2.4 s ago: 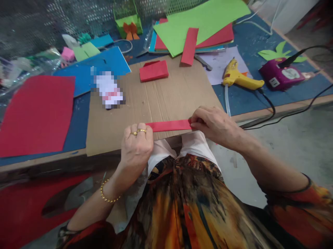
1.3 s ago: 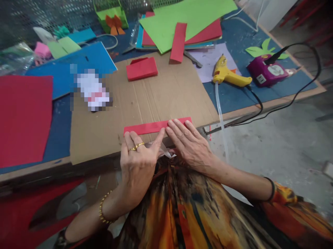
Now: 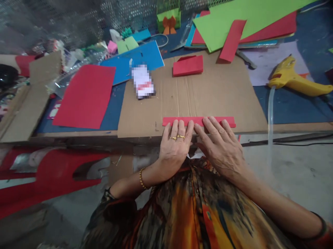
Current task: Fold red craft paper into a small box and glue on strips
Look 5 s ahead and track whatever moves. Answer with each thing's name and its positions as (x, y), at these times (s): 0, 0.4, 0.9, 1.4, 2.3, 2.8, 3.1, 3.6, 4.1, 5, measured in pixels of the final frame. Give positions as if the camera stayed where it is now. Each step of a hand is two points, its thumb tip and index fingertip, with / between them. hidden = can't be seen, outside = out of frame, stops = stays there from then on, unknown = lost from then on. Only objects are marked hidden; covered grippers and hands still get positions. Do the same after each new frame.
left hand: (191, 138)/(194, 122) (180, 139)/(179, 121) (181, 135)/(194, 118) (193, 136)/(191, 121) (188, 123)/(187, 125) (200, 122)/(197, 125) (197, 120)/(194, 125) (194, 116)/(192, 120) (192, 114)/(192, 119) (192, 120)/(191, 122)
right hand: (199, 143)/(197, 124) (198, 142)/(195, 124) (221, 146)/(217, 127) (215, 129)/(213, 127) (221, 126)/(221, 131) (218, 124)/(219, 129) (216, 123)/(219, 127) (217, 118)/(217, 121) (218, 117)/(216, 121) (217, 121)/(218, 125)

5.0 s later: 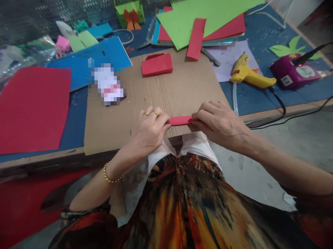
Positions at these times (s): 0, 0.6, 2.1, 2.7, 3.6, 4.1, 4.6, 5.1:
long folded red paper strip: (177, 121) (177, 121) (176, 122) (177, 121) (173, 117) (173, 117) (168, 116) (169, 116)
left hand: (170, 122)/(170, 125) (169, 118)/(167, 125) (169, 127)/(166, 130) (170, 122)/(169, 126) (167, 119)/(165, 125) (167, 119)/(163, 124) (172, 119)/(174, 121) (174, 126)/(187, 117)
right hand: (193, 121)/(196, 124) (196, 117)/(196, 123) (198, 122)/(198, 125) (194, 122)/(196, 125) (195, 117)/(195, 122) (195, 117)/(193, 119) (197, 114)/(195, 114) (214, 102)/(207, 104)

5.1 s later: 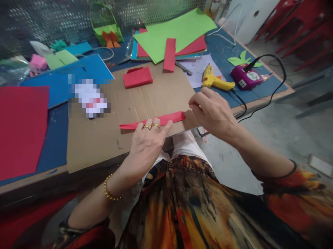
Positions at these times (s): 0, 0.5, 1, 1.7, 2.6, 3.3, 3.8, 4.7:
left hand: (160, 131)/(172, 121) (162, 132)/(171, 121) (158, 136)/(157, 125) (138, 128)/(141, 132) (138, 128)/(139, 125) (164, 141)/(150, 127) (151, 142)/(138, 129) (155, 150)/(137, 131)
right hand: (191, 106)/(187, 108) (179, 143)/(180, 117) (165, 150)/(159, 126) (160, 146)/(156, 128) (164, 143)/(159, 128) stops

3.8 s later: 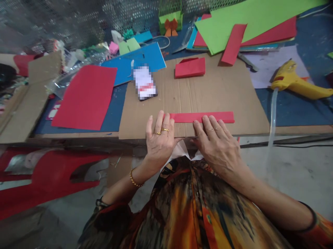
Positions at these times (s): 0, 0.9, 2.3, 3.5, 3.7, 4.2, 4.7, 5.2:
long folded red paper strip: (199, 118) (197, 117) (196, 118) (195, 117) (195, 117) (194, 116) (194, 116) (191, 116)
left hand: (185, 133)/(176, 118) (187, 142)/(175, 119) (191, 141)/(182, 121) (182, 115)/(182, 122) (182, 116)/(181, 123) (182, 115)/(179, 120) (181, 115)/(178, 119) (171, 113)/(170, 117)
right hand: (197, 138)/(198, 122) (198, 138)/(197, 122) (231, 123)/(224, 130) (215, 113)/(218, 119) (216, 113)/(219, 118) stops

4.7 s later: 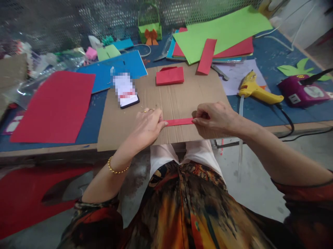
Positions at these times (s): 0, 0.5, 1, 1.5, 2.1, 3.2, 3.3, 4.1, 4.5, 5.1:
left hand: (165, 122)/(162, 126) (155, 121)/(155, 124) (161, 124)/(171, 122) (166, 130)/(184, 121) (166, 131)/(184, 121) (170, 123)/(170, 128) (170, 122)/(170, 127) (173, 117)/(173, 121) (178, 131)/(181, 117) (190, 146)/(185, 118)
right hand: (197, 120)/(201, 122) (197, 120)/(201, 122) (197, 119)/(202, 121) (207, 115)/(210, 117) (192, 147)/(192, 126) (194, 122)/(194, 128) (191, 122)/(193, 126) (189, 115)/(191, 118) (180, 141)/(184, 122) (195, 138)/(207, 117)

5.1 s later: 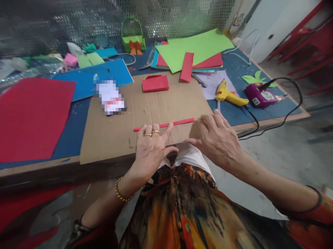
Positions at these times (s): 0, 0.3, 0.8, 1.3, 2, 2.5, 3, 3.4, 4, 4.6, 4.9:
long folded red paper strip: (164, 125) (168, 125) (167, 126) (167, 125) (163, 125) (165, 125) (168, 125) (165, 125) (184, 121) (167, 125) (171, 125)
left hand: (180, 149)/(173, 122) (176, 145)/(169, 123) (155, 145)/(136, 123) (169, 152)/(153, 129) (160, 145)/(148, 130) (204, 152)/(187, 118) (165, 152)/(144, 131) (194, 147)/(178, 121) (190, 143)/(174, 120) (195, 144)/(180, 120) (162, 148)/(143, 128)
right hand: (184, 140)/(193, 120) (171, 150)/(171, 123) (171, 149)/(171, 123) (177, 145)/(174, 124) (169, 152)/(168, 125) (186, 143)/(187, 122) (188, 142)/(189, 122) (186, 140)/(187, 123) (186, 140)/(187, 121) (190, 140)/(188, 122) (192, 140)/(188, 122)

